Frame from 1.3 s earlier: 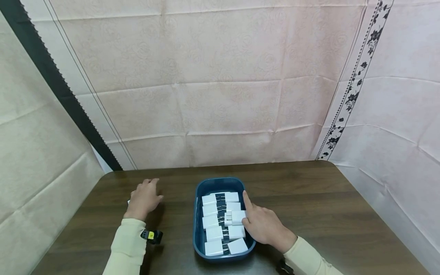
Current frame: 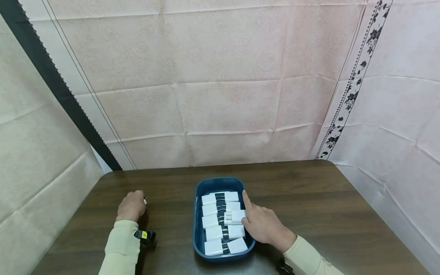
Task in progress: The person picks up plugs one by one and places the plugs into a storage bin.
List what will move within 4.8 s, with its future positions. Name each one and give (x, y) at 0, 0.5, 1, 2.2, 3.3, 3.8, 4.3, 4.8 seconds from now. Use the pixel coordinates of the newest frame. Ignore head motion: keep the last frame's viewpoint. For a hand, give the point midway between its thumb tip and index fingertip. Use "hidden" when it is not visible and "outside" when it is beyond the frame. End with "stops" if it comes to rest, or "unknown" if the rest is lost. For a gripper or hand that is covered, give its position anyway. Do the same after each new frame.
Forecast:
white plug adapter: (144, 201) (145, 201) (148, 198) (167, 194) (191, 198) (204, 201) (211, 205) (212, 210)
left hand: (141, 204) (141, 202) (145, 197) (169, 195) (194, 200) (206, 203) (213, 205) (214, 210)

